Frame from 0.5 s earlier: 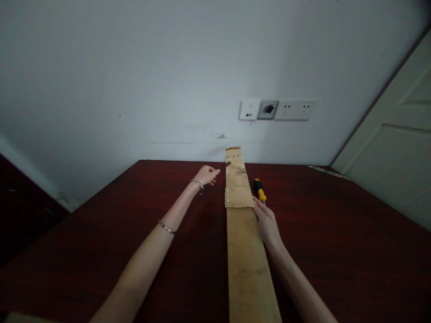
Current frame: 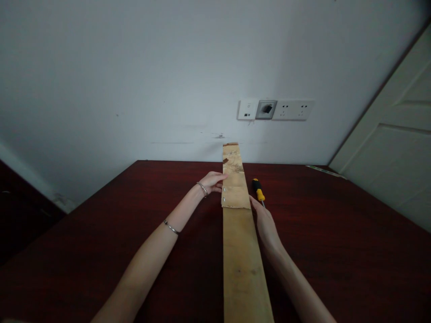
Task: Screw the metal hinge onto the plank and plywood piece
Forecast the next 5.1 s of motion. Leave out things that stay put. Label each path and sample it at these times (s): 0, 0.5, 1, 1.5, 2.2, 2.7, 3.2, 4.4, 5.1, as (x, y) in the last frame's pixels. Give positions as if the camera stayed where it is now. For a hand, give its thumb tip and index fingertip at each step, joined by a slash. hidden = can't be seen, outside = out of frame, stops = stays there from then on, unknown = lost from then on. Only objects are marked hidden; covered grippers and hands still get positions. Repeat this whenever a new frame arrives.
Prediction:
small hinged plywood piece: (236, 196) (236, 196) (236, 196) (235, 194) (231, 185) (215, 185) (208, 189) (202, 200) (199, 209)
left hand: (230, 176)/(230, 179) (226, 173)/(227, 176) (227, 170)/(226, 174) (245, 201)/(246, 188) (240, 195)/(247, 166) (216, 188)/(224, 160) (205, 191)/(214, 168) (209, 188)/(211, 189) (211, 171)/(211, 178)
right hand: (249, 199)/(240, 194) (237, 216)/(233, 210) (238, 214)/(234, 209) (240, 211)/(237, 208) (240, 211)/(238, 208) (243, 211)/(240, 208) (244, 210)/(241, 207) (240, 212)/(237, 209) (239, 213)/(232, 208)

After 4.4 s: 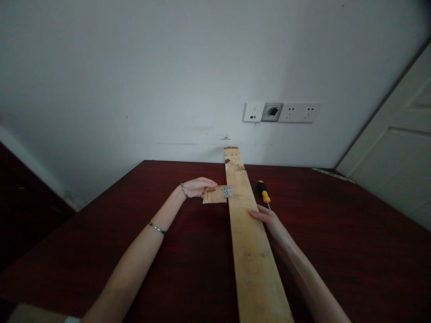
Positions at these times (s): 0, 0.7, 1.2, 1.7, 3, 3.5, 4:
long wooden plank: (246, 225) (245, 226) (244, 230) (245, 230) (253, 232) (297, 225) (350, 236)
left hand: (217, 187)/(218, 188) (218, 171)/(218, 178) (228, 170)/(226, 174) (230, 169)/(228, 173) (228, 167)/(235, 167) unknown
right hand: (248, 210)/(244, 207) (247, 210)/(240, 206) (246, 216)/(240, 213) (239, 242)/(254, 212) (255, 248)/(265, 217) (295, 241)/(312, 214) (357, 250)/(384, 229)

